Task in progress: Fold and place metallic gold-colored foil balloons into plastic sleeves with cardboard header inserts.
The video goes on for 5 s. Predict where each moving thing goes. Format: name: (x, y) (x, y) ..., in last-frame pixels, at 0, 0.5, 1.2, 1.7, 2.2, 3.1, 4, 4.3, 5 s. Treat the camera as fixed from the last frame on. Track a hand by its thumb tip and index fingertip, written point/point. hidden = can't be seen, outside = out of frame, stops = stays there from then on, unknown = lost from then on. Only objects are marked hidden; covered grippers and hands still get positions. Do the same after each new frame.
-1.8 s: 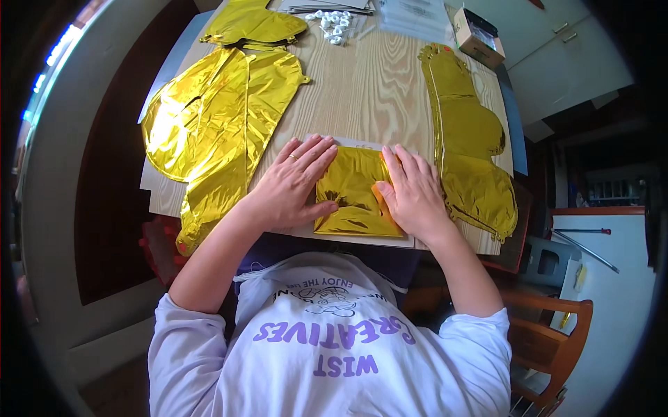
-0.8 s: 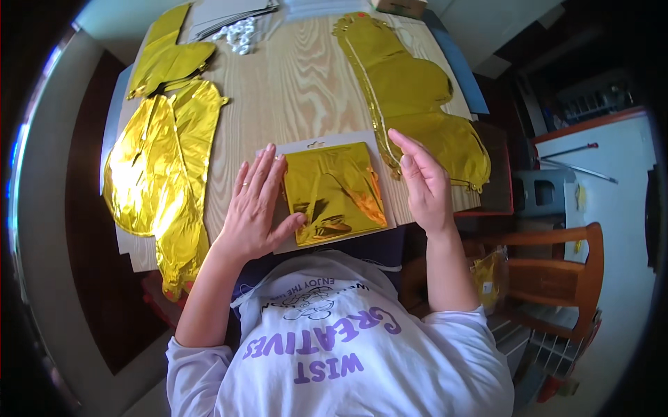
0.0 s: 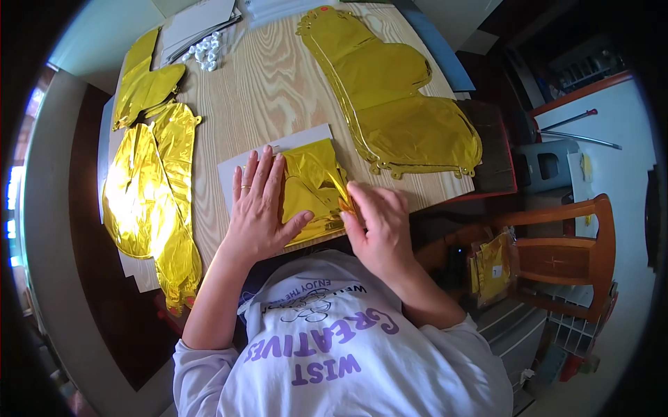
bundle of gold foil balloons: (311, 190) (297, 191) (297, 195) (293, 198) (293, 193) (281, 181) (292, 163) (272, 136) (278, 139)
FALL cardboard header card: (292, 141) (292, 141) (292, 141) (292, 141) (272, 141) (380, 134) stops
left hand: (308, 213)/(276, 156) (298, 210)/(262, 162) (286, 214)/(249, 163) (262, 225)/(234, 177) (253, 185)/(251, 152) (230, 177)/(239, 151) (263, 201)/(276, 170) (202, 162)/(207, 142) (262, 197)/(238, 171)
right hand: (346, 215)/(353, 182) (316, 207)/(313, 165) (332, 173)/(324, 138) (375, 217)/(379, 216) (341, 227)/(349, 224) (331, 195)/(307, 185) (320, 86)/(322, 91) (357, 92)/(357, 94) (344, 170)/(349, 165)

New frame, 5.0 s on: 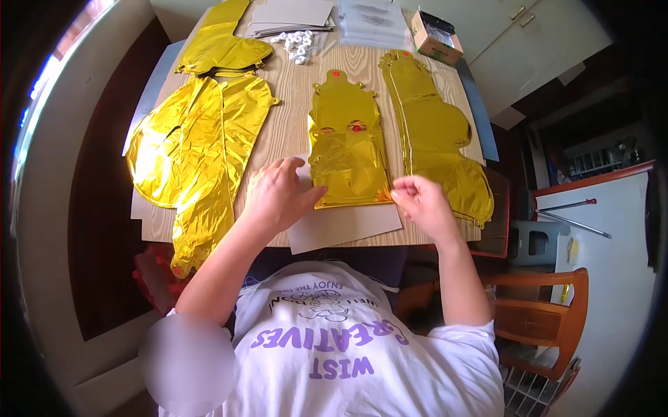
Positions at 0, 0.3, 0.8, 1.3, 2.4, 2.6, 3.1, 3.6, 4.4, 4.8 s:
bundle of gold foil balloons: (347, 148) (345, 147) (340, 171) (323, 174) (330, 179) (334, 177) (334, 179) (333, 179) (339, 182) (333, 179)
left hand: (314, 192)/(298, 161) (319, 192)/(302, 146) (307, 208)/(307, 158) (288, 203)/(297, 186) (311, 185)/(313, 147) (313, 190)/(313, 151) (312, 191)/(312, 151) unknown
right hand: (392, 193)/(394, 191) (376, 170)/(380, 170) (376, 222)/(382, 212) (371, 249)/(368, 230) (358, 168)/(360, 142) (360, 173)/(364, 141) (359, 158)/(361, 129) (361, 150)/(363, 122) (362, 171)/(364, 141) (362, 176)/(363, 148)

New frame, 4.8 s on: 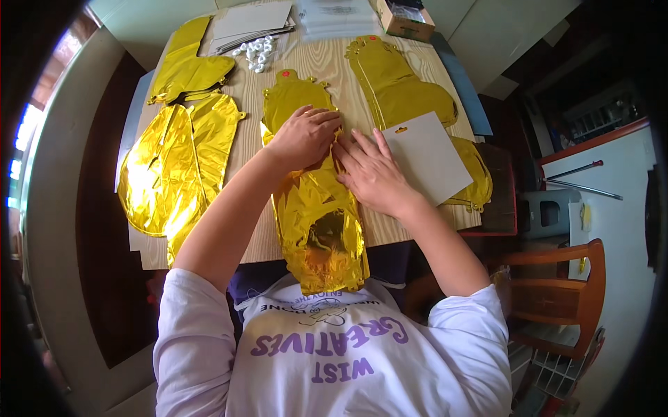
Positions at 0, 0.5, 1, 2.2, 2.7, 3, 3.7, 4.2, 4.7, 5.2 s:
left hand: (330, 136)/(339, 120) (334, 136)/(340, 119) (333, 134)/(340, 118) (337, 115)/(331, 100) (284, 140)/(270, 122) (293, 143)/(275, 113) (267, 113)/(258, 104) (276, 110)/(263, 91) (281, 153)/(279, 134) (290, 184)/(288, 158)
right hand: (342, 176)/(338, 146) (368, 225)/(356, 204) (350, 200)/(347, 173) (350, 204)/(347, 174) (350, 203)/(346, 173) (351, 203)/(347, 173) (352, 201)/(346, 171) (352, 201)/(346, 171) (352, 202)/(346, 171) (341, 203)/(335, 178)

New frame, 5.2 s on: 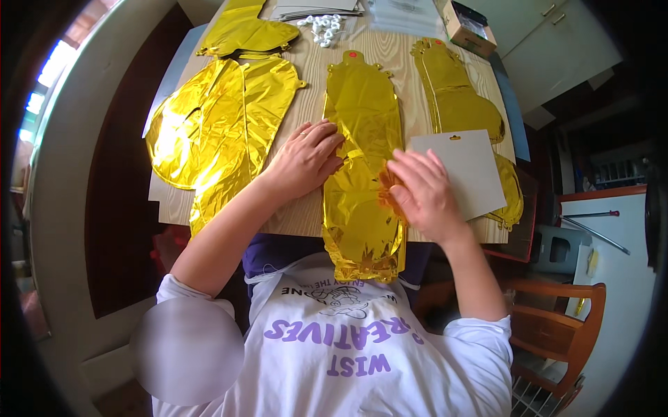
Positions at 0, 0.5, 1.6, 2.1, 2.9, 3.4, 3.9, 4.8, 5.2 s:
bundle of gold foil balloons: (362, 167) (363, 164) (366, 167) (367, 169) (367, 183) (364, 222) (360, 220) (372, 240) (368, 242)
FALL cardboard header card: (459, 174) (459, 174) (459, 174) (459, 174) (461, 203) (387, 162) (380, 166) (373, 184) (371, 186)
left hand: (340, 163)/(344, 136) (332, 146)/(339, 126) (331, 130)/(337, 108) (336, 169)/(341, 145) (333, 213)/(345, 192) (312, 212)/(318, 189) (320, 205)/(338, 192) (323, 233)/(335, 219) (321, 236)/(329, 222)
right hand: (390, 192)/(389, 166) (325, 234)/(325, 206) (323, 240)/(324, 209) (476, 188)/(486, 185) (458, 240)/(450, 241) (408, 209)/(408, 207) (399, 243)/(393, 230) (412, 235)/(409, 220) (411, 234)/(407, 222)

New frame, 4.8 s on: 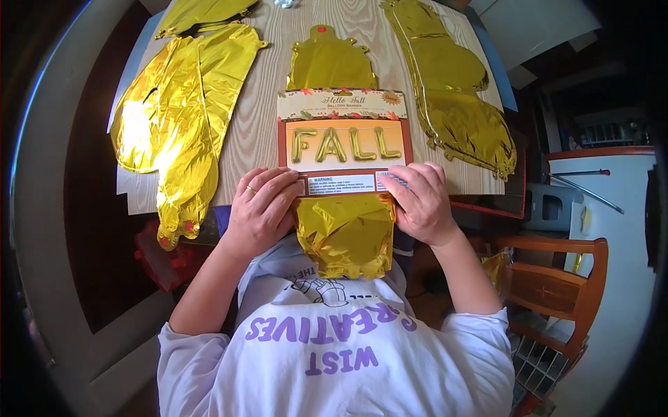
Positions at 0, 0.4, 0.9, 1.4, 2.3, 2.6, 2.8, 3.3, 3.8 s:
bundle of gold foil balloons: (342, 204) (339, 207) (329, 144) (329, 137) (329, 158) (317, 191) (328, 90) (321, 106) (334, 113)
FALL cardboard header card: (344, 143) (342, 146) (337, 146) (336, 139) (373, 101) (369, 121) (333, 163) (335, 159) (322, 185)
left hand: (291, 202)/(300, 185) (289, 205)/(295, 189) (292, 189)/(295, 172) (306, 229)/(320, 178) (307, 214)/(330, 192) (298, 216)/(306, 211) (290, 212)/(302, 202) (296, 213)/(309, 188) (282, 181)/(278, 145)
right hand: (392, 196)/(385, 179) (390, 194)/(384, 181) (375, 183)/(385, 143) (372, 185)/(367, 157) (424, 61)/(423, 60) (439, 83)/(434, 77) (379, 117)/(380, 106) (354, 208)/(349, 186) (384, 180)/(368, 175)

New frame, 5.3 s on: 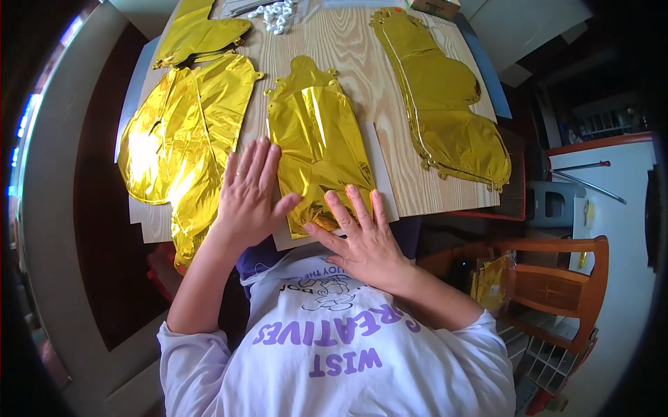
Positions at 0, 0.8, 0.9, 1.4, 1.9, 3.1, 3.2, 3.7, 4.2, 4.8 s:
bundle of gold foil balloons: (318, 154) (316, 153) (318, 153) (313, 221) (346, 245) (349, 302) (346, 271) (350, 189) (353, 178) (359, 179)
FALL cardboard header card: (378, 177) (373, 169) (323, 187) (323, 257) (347, 277) (349, 307) (346, 281) (347, 229) (345, 229) (357, 197)
left hand: (302, 197)/(282, 146) (265, 192)/(263, 181) (267, 238)/(271, 235) (294, 247)/(300, 231) (307, 257)/(290, 207) (284, 278)/(277, 278) (281, 220)/(276, 228) (352, 173)/(338, 124) (349, 180)/(342, 133) (363, 194)/(353, 136)
right hand: (329, 259)/(308, 225) (338, 238)/(308, 220) (344, 230)/(318, 210) (362, 297)/(353, 270) (393, 238)/(398, 197) (414, 270)/(406, 261) (407, 216)/(404, 217) (374, 140)/(373, 140) (361, 175)/(366, 140) (407, 217)/(410, 231)

